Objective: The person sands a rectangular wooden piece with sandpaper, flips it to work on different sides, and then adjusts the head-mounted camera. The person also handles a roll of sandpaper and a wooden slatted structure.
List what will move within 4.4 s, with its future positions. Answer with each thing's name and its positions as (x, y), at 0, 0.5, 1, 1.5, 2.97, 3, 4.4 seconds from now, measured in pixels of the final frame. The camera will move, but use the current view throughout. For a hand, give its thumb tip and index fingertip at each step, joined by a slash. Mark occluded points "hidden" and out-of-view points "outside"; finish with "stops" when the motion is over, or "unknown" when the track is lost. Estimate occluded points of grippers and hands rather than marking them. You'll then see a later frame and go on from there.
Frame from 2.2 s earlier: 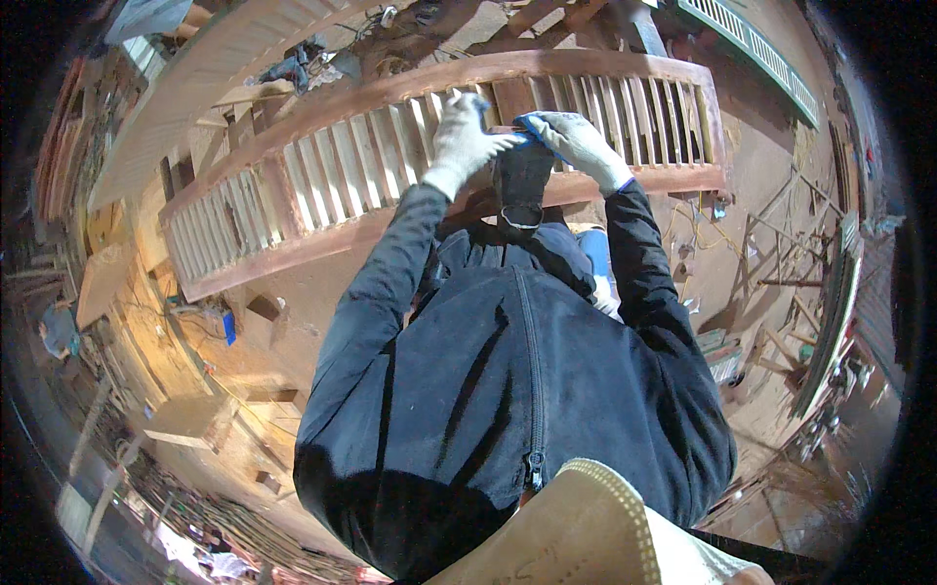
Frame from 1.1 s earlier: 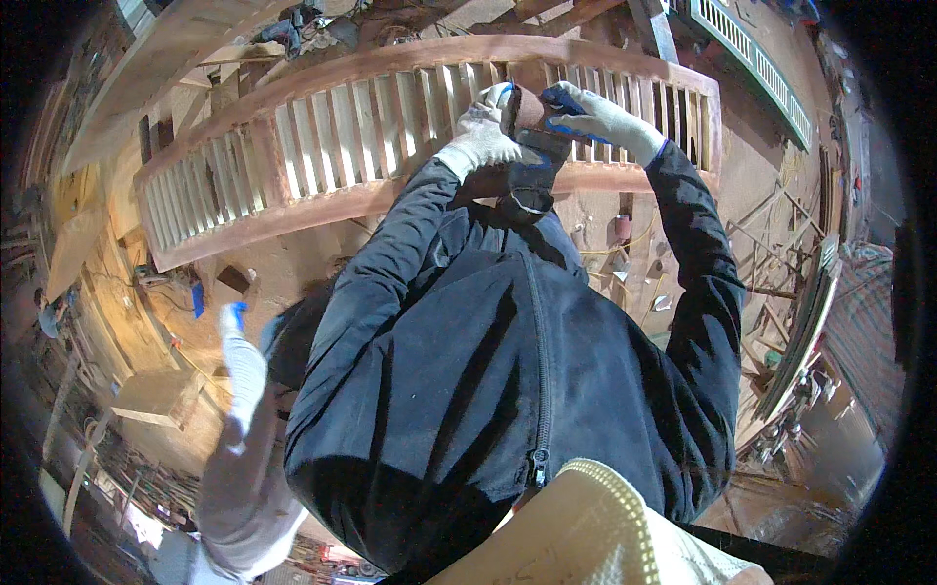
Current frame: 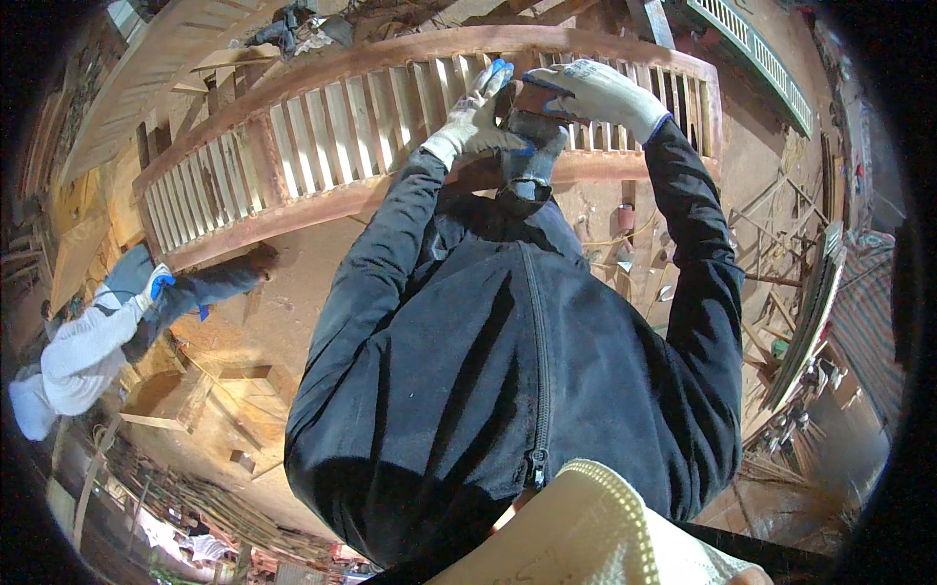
dark blue-grey power sander: (533, 140) (530, 142) (530, 145) (527, 153) (525, 160) (524, 162) (542, 108)
reddish-brown sandpaper sheet: (533, 95) (531, 98) (527, 99) (517, 101) (503, 106) (502, 108) hidden
left hand: (518, 152)/(502, 75) (521, 147)/(507, 67) (518, 147)/(500, 68) (516, 146)/(502, 97) (530, 162)/(498, 143) (531, 163)/(498, 143) (502, 100)/(506, 87)
right hand: (550, 105)/(530, 72) (545, 103)/(527, 73) (540, 105)/(522, 74) (552, 101)/(519, 82) (550, 99)/(528, 94) (549, 99)/(528, 95) (530, 169)/(534, 161)

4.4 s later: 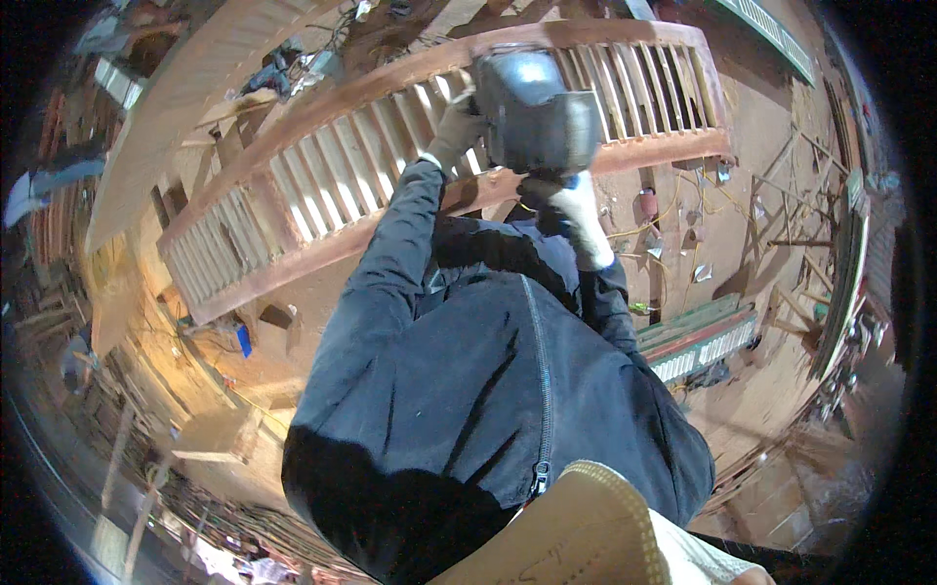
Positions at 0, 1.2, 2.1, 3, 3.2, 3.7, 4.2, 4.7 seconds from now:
dark blue-grey power sander: (530, 114) (558, 90) (505, 113) (498, 134) (489, 139) (474, 141) (478, 142) (487, 144)
reddish-brown sandpaper sheet: hidden (505, 64) (480, 45) hidden hidden (440, 93) (445, 90) (448, 98)
left hand: (491, 111)/(493, 98) (499, 142)/(493, 111) (459, 130)/(473, 117) (476, 166)/(474, 141) (458, 166)/(450, 136) (443, 163)/(437, 150) (448, 145)/(443, 140) (432, 143)/(429, 133)
right hand: (526, 181)/(530, 171) (571, 118)/(560, 107) (488, 192)/(494, 178) (512, 82)/(504, 65) (486, 87)/(477, 76) (470, 90)/(455, 76) (472, 88)/(462, 77) (469, 87)/(463, 81)

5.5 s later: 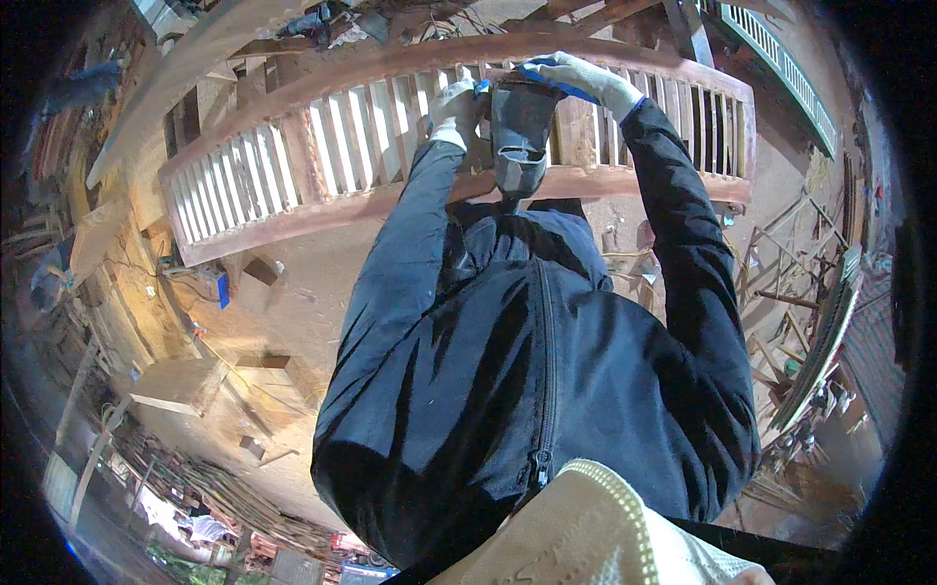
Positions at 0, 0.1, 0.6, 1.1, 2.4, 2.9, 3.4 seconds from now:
dark blue-grey power sander: (521, 132) (524, 132) (529, 138) (529, 138) (537, 143) (546, 147) (549, 158)
reddish-brown sandpaper sheet: (509, 75) (512, 74) (518, 76) (520, 76) (544, 80) (550, 94) (551, 81)
left hand: (474, 86)/(477, 83) (474, 81)/(476, 80) (526, 106)/(514, 83) (522, 120)/(510, 86) (537, 150)/(533, 107) (549, 159)/(551, 126) (543, 159)/(550, 140)
right hand: (533, 75)/(526, 74) (536, 75)/(528, 74) (534, 74)/(531, 72) (543, 76)/(531, 72) (569, 85)/(567, 65) (588, 130)/(564, 91) (581, 116)/(567, 86)

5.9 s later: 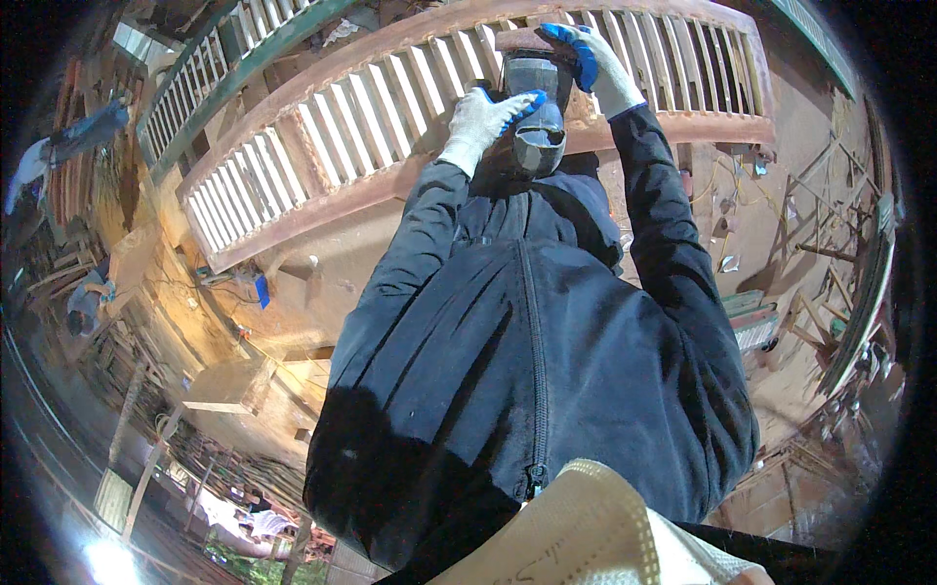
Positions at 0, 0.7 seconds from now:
left hand: (534, 102)/(485, 100) (543, 109)/(498, 118)

